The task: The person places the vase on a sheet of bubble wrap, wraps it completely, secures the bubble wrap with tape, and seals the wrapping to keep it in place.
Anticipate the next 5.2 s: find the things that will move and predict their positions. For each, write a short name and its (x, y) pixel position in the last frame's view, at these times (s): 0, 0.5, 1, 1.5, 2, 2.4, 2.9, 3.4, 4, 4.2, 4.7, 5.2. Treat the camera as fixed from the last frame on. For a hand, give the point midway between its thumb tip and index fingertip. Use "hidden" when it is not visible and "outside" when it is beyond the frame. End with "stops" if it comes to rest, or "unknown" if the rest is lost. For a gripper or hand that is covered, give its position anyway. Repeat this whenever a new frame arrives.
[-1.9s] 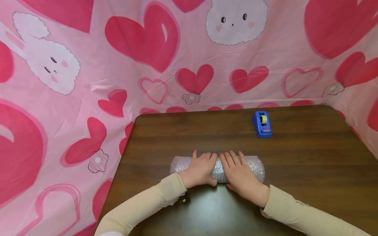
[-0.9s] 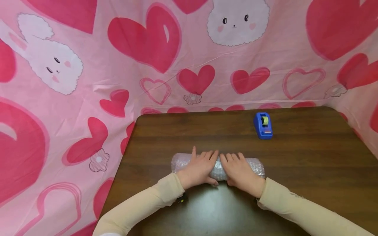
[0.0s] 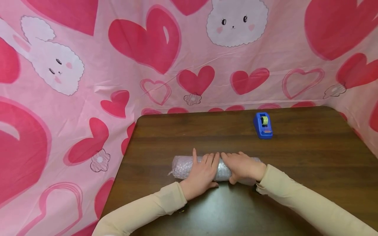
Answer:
bubble-wrapped vase: (218, 169) (218, 167) (218, 165) (218, 164) (218, 163) (219, 162) (219, 160) (216, 157) (216, 157) (214, 156) (218, 157) (218, 157)
left hand: (220, 171) (218, 170) (216, 168) (217, 166) (223, 162) (219, 157) (216, 164) (215, 159) (215, 155) (215, 155) (218, 153) (217, 150)
right hand: (225, 172) (225, 168) (225, 165) (225, 165) (227, 164) (227, 164) (225, 160) (238, 140) (272, 123) (272, 123) (269, 126) (268, 125)

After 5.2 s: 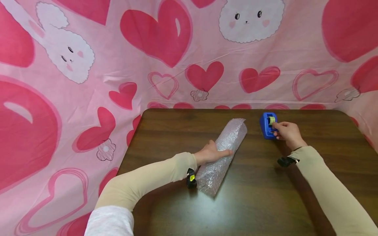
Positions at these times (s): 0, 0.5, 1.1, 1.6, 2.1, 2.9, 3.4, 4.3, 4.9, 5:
strip of clear tape: (273, 125) (273, 129) (274, 132) (273, 131) (273, 131) (273, 133) (271, 136) (250, 138) (244, 130) (243, 133)
right hand: (276, 126) (277, 131) (283, 140) (278, 136) (279, 133) (276, 136) (274, 138) (254, 139) (246, 134) (244, 135)

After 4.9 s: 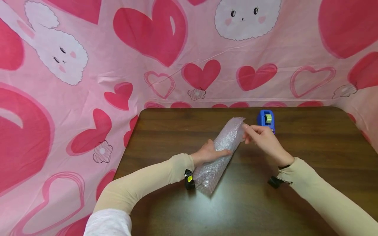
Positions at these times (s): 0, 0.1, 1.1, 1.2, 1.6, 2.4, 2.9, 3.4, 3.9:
strip of clear tape: (243, 129) (241, 132) (227, 133) (226, 134) (227, 135) (229, 140) stops
right hand: (244, 134) (242, 134) (227, 133) (227, 135) (228, 135) (236, 145) (236, 148) stops

